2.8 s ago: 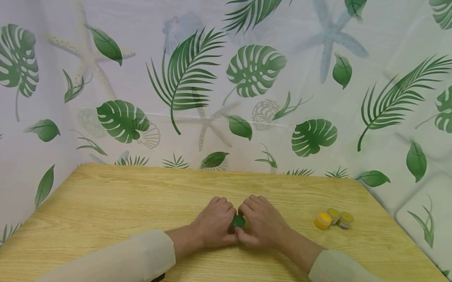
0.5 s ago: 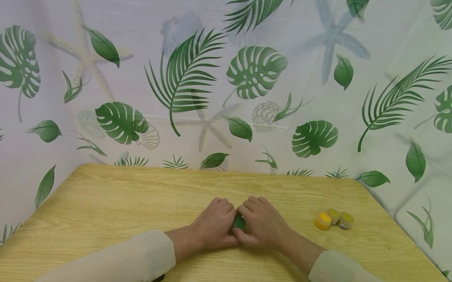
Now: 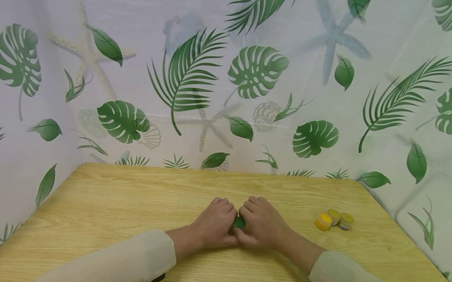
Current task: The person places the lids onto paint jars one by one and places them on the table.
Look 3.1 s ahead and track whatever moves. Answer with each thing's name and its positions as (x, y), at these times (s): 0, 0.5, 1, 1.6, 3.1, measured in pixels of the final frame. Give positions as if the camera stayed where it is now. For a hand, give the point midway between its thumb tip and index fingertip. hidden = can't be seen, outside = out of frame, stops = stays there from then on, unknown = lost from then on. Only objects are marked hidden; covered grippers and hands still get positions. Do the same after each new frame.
small paint jar with green lid: (239, 223) (240, 225) (239, 225) (239, 225) (270, 222)
left hand: (243, 223) (244, 225) (242, 224) (242, 224) (196, 210)
right hand: (246, 217) (247, 220) (246, 220) (246, 220) (272, 216)

